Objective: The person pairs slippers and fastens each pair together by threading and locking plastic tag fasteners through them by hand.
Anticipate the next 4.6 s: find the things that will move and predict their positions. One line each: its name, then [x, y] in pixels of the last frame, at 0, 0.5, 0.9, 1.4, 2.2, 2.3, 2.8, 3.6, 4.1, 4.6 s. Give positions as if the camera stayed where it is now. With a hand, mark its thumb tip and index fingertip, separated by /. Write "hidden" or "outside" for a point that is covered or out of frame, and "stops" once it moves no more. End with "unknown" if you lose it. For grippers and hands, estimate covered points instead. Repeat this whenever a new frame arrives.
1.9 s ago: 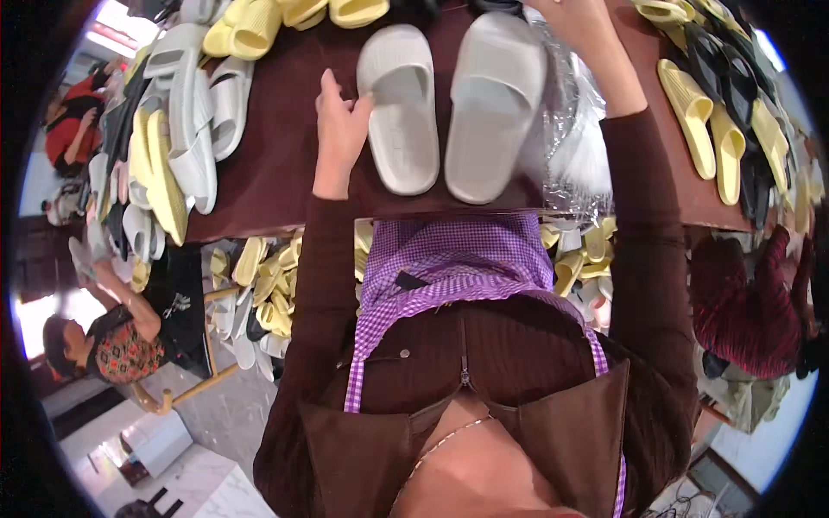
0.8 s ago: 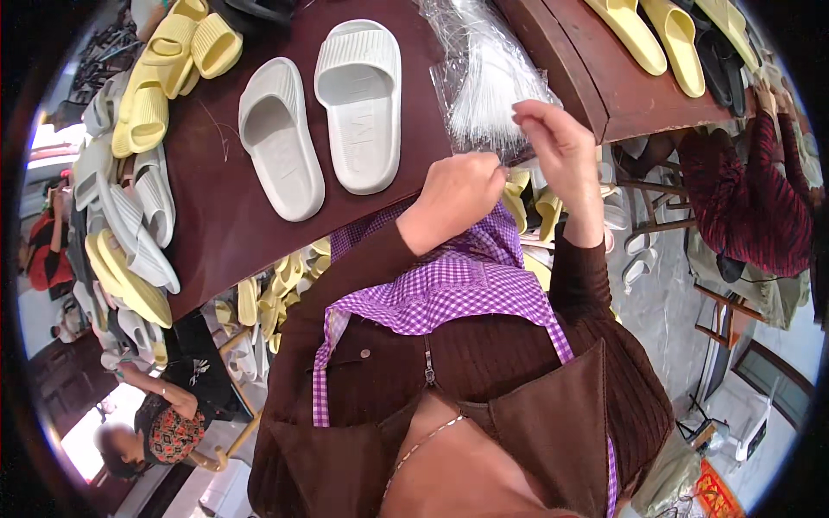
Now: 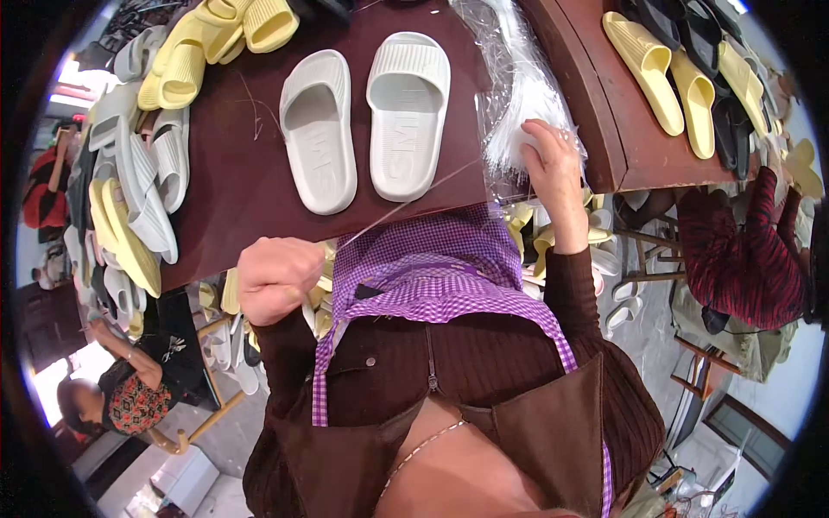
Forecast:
thin plastic tag fastener: [402, 207] [322, 189] [401, 215] [549, 143] [449, 207] [427, 221] [412, 178] [396, 81] [383, 91] [320, 58]
left hand: [298, 307]/[284, 301] [275, 284]/[268, 290] [372, 248]/[369, 253] [414, 195]/[420, 170] [397, 229]/[384, 227] [391, 241]/[375, 241] [388, 222]/[367, 244] [376, 124]/[365, 139] [343, 113]/[338, 115] [343, 110]/[340, 110]
right hand: [531, 148]/[529, 127] [514, 164]/[510, 141] [423, 187]/[411, 175] [536, 157]/[514, 172] [513, 147]/[511, 177] [466, 161]/[472, 186] [440, 134]/[453, 139] [426, 40]/[445, 48] [397, 30]/[405, 29] [313, 58]/[316, 60]

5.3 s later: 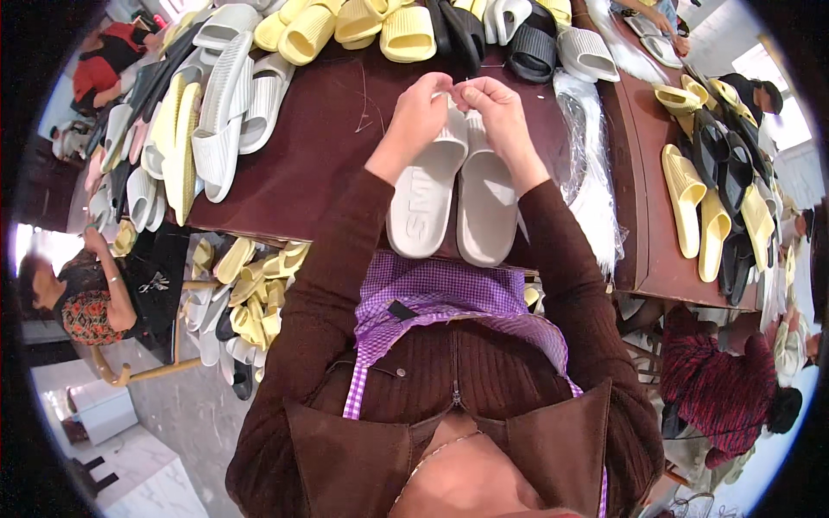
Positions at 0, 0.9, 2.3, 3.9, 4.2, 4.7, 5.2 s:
light gray slipper: [426, 181] [433, 192] [425, 189] [676, 151] stops
light gray slipper: [487, 192] [486, 201] [483, 192] [723, 175] stops
light gray slipper: hidden hidden hidden [401, 53] [450, 88] [403, 144] [385, 169]
light gray slipper: hidden hidden hidden [370, 146] [433, 166] [452, 210] [454, 219]
left hand: [444, 91]/[447, 83] [450, 103]/[452, 104] [433, 98]/[437, 94] [322, 173]/[331, 165] [407, 191]/[418, 181] [343, 141]/[368, 145] [316, 150]/[326, 159]
right hand: [465, 88]/[456, 90] [465, 110]/[462, 108] [485, 107]/[486, 99] [584, 175]/[587, 148] [462, 233]/[459, 209] [512, 251]/[507, 211] [527, 241]/[524, 210]

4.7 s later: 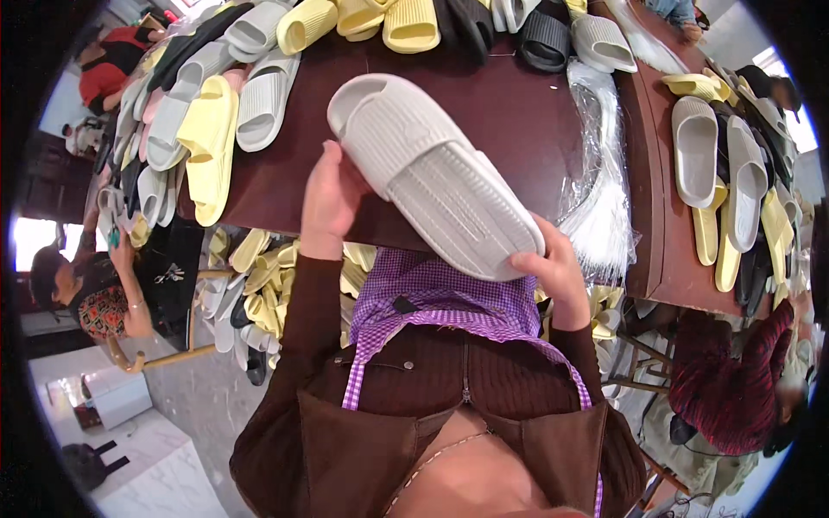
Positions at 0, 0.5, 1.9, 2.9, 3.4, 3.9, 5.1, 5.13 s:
light gray slipper: [402, 140] [383, 167] [490, 166] [411, 145] stops
light gray slipper: [460, 205] [462, 213] [643, 208] [489, 161] stops
left hand: [340, 139]/[367, 141] [315, 148]/[326, 157] [477, 147]/[469, 86] [380, 182]/[369, 160] [466, 226]/[466, 216] [479, 240]/[481, 231] [502, 255]/[507, 246] [508, 258]/[513, 247]
right hand: [515, 252]/[513, 209] [531, 243]/[529, 209] [766, 294]/[753, 234] [619, 245]/[622, 236] [589, 262]/[598, 262] [574, 275]/[581, 280] [581, 287]/[577, 293] [577, 290]/[573, 296]

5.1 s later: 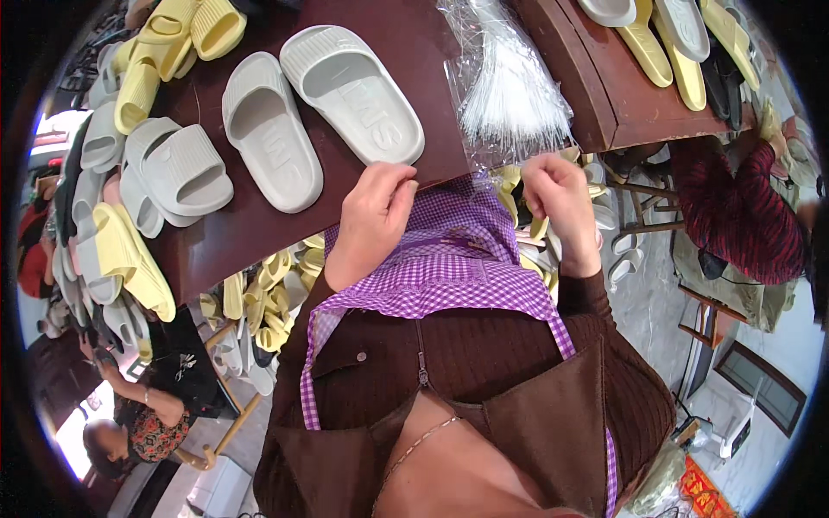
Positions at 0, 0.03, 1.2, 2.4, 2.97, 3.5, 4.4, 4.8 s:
thin plastic tag fastener: [528, 153] [525, 158] [482, 134] [371, 187] [353, 181] [324, 156] [322, 75] [272, 26]
left hand: [412, 184]/[410, 172] [418, 183]/[417, 170] [466, 138]/[469, 140] [386, 182]/[397, 180] [291, 254]/[283, 249] [324, 206]/[314, 212] [290, 125]/[289, 124] [282, 113]/[283, 103]
right hand: [525, 170]/[524, 178] [521, 176]/[521, 185] [507, 139]/[499, 134] [407, 174]/[374, 166] [473, 77]/[466, 70] [365, 105]/[361, 106] [342, 16]/[358, 14] [286, 21]/[288, 18]

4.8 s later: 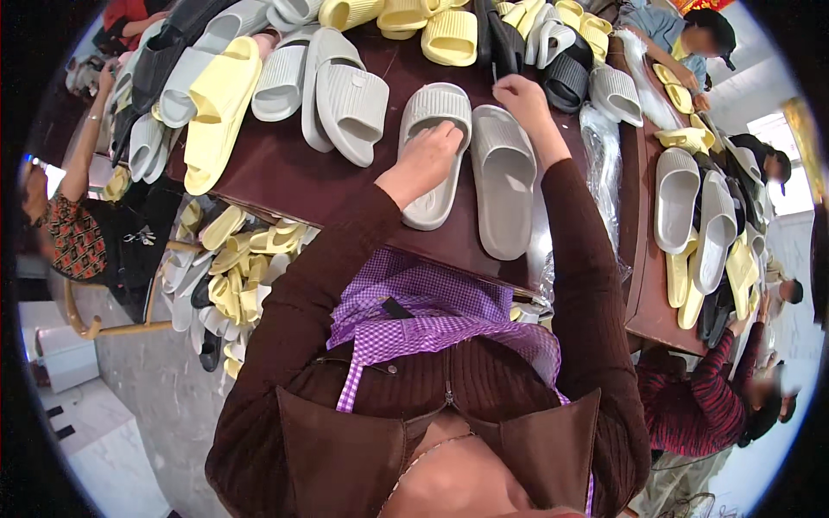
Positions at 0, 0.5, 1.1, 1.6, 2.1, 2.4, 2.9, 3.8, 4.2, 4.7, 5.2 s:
light gray slipper: [433, 142] [434, 145] [448, 158] [452, 191] [455, 203] [458, 205] stops
light gray slipper: [503, 181] [503, 181] [503, 181] [504, 215] [499, 222] [500, 223] [500, 222] [497, 224] [496, 223] [504, 225] [501, 211]
thin plastic tag fastener: [492, 85] [441, 83] [502, 100] [513, 111] [522, 122] [517, 124] [512, 128] [511, 129] [512, 130] hidden hidden
left hand: [446, 147]/[453, 142] [451, 147]/[458, 141] [475, 120]/[482, 107] [501, 119]/[509, 122] [507, 121]/[508, 122] [508, 121]/[512, 123] [506, 121]/[508, 128] [504, 120]/[505, 127] [506, 127]/[508, 131] [492, 108]/[493, 100] [470, 160]/outside
right hand: [497, 90]/[497, 88] [448, 90]/[447, 91] [506, 96]/[503, 95] [519, 112]/[517, 110] [531, 133]/[529, 130] [524, 138]/[522, 135] [518, 141]/[515, 138] [516, 141]/[513, 139] [516, 139]/[513, 138] [547, 159]/[551, 152] [484, 208]/[499, 204]

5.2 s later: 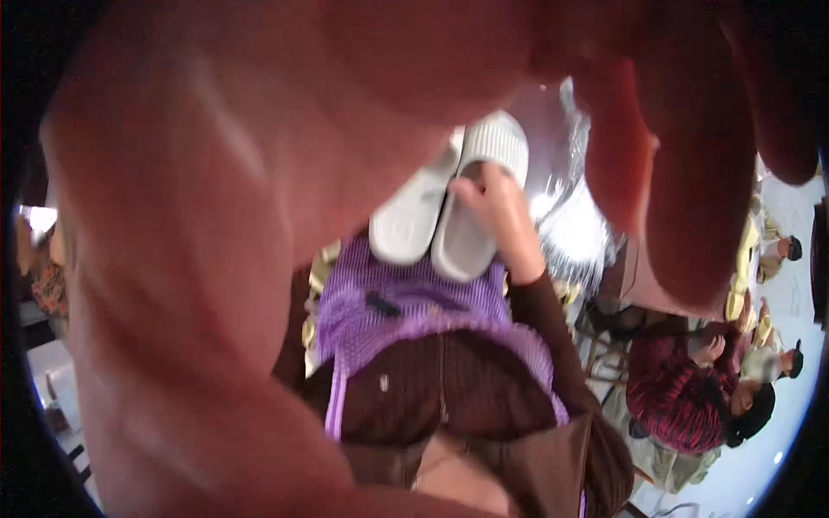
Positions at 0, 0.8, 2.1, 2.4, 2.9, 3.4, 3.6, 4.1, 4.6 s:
light gray slipper: [672, 175] [672, 175] [672, 175] [694, 175] [719, 175] [732, 177] [736, 181] [738, 198] hidden
light gray slipper: [719, 211] [719, 211] [719, 211] [719, 211] [761, 237] [764, 222] [761, 238] [756, 251] [746, 253]
light gray slipper: [412, 210] [604, 120] [670, 168] [661, 165] [685, 172] [699, 173] [702, 177] [712, 187] [692, 179]
light gray slipper: [479, 194] [618, 177] [735, 195] [725, 185] [739, 194] [750, 196] [752, 204] [753, 208] [748, 203]
left hand: [383, 169]/outside [554, 181]/outside [376, 181]/[375, 155] [388, 195]/[389, 170] [413, 195]/[408, 175] [432, 195]/[427, 177] [429, 195]/[423, 179] [420, 194]/[415, 181] [420, 194]/[419, 181]
right hand: [460, 193]/[476, 187] [654, 111]/[660, 115] [662, 159]/[672, 129] [668, 177]/[674, 157] [693, 189]/[690, 179] [707, 190]/[707, 174] [712, 194]/[711, 177] [717, 201]/[712, 187] [702, 215]/[706, 195]

